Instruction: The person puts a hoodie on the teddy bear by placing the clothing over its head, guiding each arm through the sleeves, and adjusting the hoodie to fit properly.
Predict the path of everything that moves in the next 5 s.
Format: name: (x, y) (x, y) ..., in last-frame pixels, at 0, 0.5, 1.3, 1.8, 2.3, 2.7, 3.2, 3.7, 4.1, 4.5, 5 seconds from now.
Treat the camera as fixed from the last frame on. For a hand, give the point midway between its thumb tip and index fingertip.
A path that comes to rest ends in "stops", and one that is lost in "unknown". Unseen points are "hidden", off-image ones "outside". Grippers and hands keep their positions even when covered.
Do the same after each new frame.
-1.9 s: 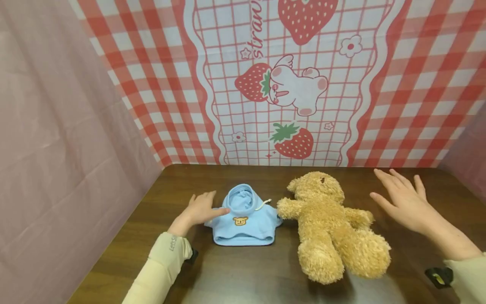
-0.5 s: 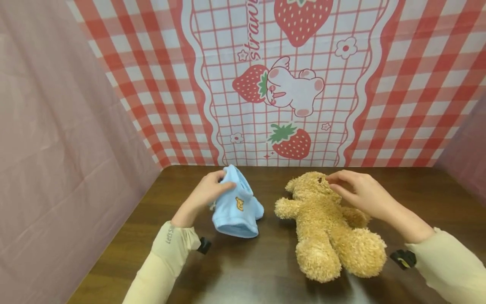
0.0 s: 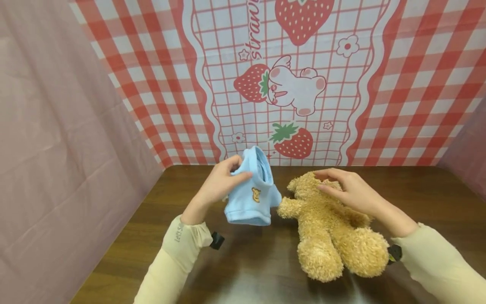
small light blue hoodie: (253, 189) (271, 181) (301, 173) (309, 170) (319, 173) (321, 172) (323, 185) (318, 186) (308, 189) (296, 193) (293, 194)
tan plush teddy bear: (323, 221) (323, 221) (323, 221) (323, 221) (323, 221) (323, 221) (323, 221) (325, 222) (310, 225) (295, 230) (293, 231)
left hand: (252, 173) (274, 163) (287, 153) (287, 157) (293, 165) (294, 164) (296, 180) (304, 191) (294, 193) (283, 193) (275, 194)
right hand: (320, 180) (313, 177) (322, 168) (337, 160) (344, 156) (347, 155) (344, 171) (335, 182) (325, 186) (316, 188) (315, 194)

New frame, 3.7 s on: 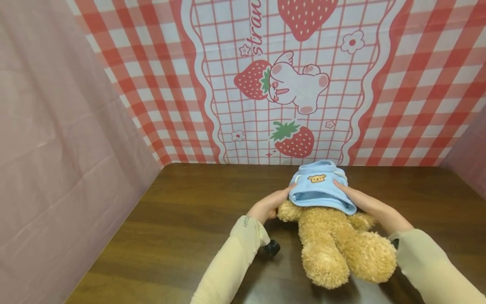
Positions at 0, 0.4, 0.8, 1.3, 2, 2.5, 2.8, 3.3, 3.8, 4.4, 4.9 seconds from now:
small light blue hoodie: (320, 187) (309, 190) (297, 193) (294, 195) (299, 194) (299, 194) (299, 194) (297, 191) (293, 183) (288, 158) (287, 165)
tan plush teddy bear: (327, 225) (311, 227) (295, 232) (292, 233) stops
left hand: (305, 192) (295, 193) (284, 194) (275, 194) (286, 196) (282, 205) (280, 200) (278, 190) (281, 174) (279, 154) (279, 159)
right hand: (337, 182) (326, 186) (318, 188) (316, 194) (328, 188) (337, 195) (331, 190) (322, 196) (323, 187) (310, 164) (301, 166)

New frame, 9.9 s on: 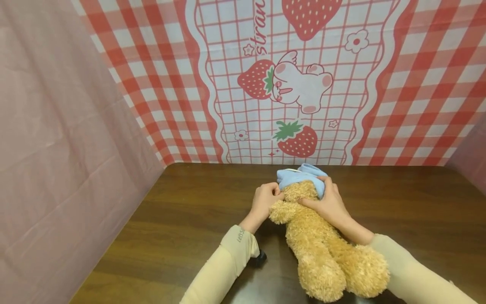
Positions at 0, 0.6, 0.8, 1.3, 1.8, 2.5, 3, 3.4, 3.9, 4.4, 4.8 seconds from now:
small light blue hoodie: (301, 177) (300, 177) (297, 177) (301, 185) (301, 182) (301, 184) (303, 191) (300, 192) (291, 192) (292, 192) (295, 194)
tan plush teddy bear: (312, 230) (311, 231) (310, 230) (315, 227) (312, 224) (305, 222) (305, 224) (304, 225) (304, 226) (310, 225) (314, 228)
left hand: (282, 194) (285, 192) (285, 196) (289, 211) (292, 190) (297, 185) (295, 188) (297, 187) (278, 199) (280, 202) (289, 211)
right hand: (312, 186) (313, 186) (311, 185) (318, 183) (317, 180) (308, 192) (311, 202) (305, 204) (305, 192) (297, 185) (298, 188)

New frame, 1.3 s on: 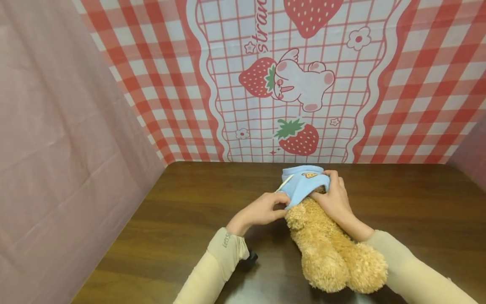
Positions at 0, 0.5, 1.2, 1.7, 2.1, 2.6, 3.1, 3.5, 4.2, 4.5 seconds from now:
small light blue hoodie: (302, 183) (303, 180) (303, 183) (305, 190) (301, 190) (293, 190) stops
tan plush teddy bear: (317, 225) (314, 222) (307, 221) (307, 222) (306, 223) (306, 224) (312, 224) (316, 227) stops
left hand: (291, 209) (294, 188) (299, 184) (296, 187) (299, 186) (279, 198) (282, 200) (290, 210) (287, 207) (279, 208)
right hand: (320, 181) (319, 178) (310, 191) (313, 200) (307, 203) (307, 191) (298, 184) (300, 187) stops

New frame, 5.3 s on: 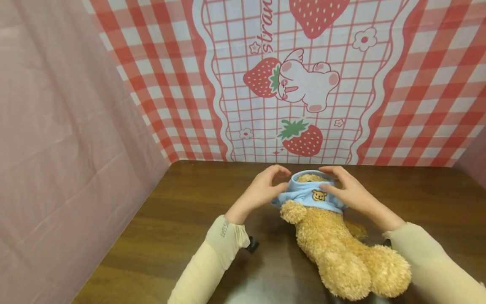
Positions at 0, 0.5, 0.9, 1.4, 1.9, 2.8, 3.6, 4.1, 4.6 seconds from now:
small light blue hoodie: (312, 194) (320, 194) (307, 198) (298, 203) (300, 209) (295, 210) (299, 216) stops
tan plush teddy bear: (323, 229) (318, 227) (306, 230) (306, 236) (314, 241) (309, 237) (313, 243) stops
left hand: (294, 179) (319, 188) (309, 185) (296, 177) (297, 185) (281, 182) (291, 182) (289, 182) (294, 181)
right hand: (323, 177) (326, 186) (321, 190) (324, 196) (327, 191) (327, 203) (302, 179) (296, 188) (303, 189)

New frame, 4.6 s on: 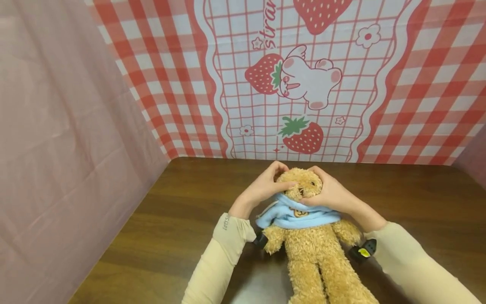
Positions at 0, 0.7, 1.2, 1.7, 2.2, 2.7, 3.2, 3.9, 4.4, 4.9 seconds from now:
small light blue hoodie: (299, 215) (299, 201) (300, 197) (300, 193) (306, 191) (298, 213) (298, 204) (298, 201) (303, 204) (304, 202)
tan plush teddy bear: (311, 239) (312, 232) (318, 235) (309, 228) (315, 219) (305, 237) (302, 227) (300, 225) (307, 229) (310, 227)
left hand: (296, 178) (286, 181) (284, 187) (279, 187) (293, 195) (284, 187) (285, 182) (279, 208) (285, 217) (289, 216)
right hand: (304, 187) (318, 174) (316, 173) (318, 172) (329, 165) (310, 178) (311, 177) (315, 179) (317, 180) (323, 178)

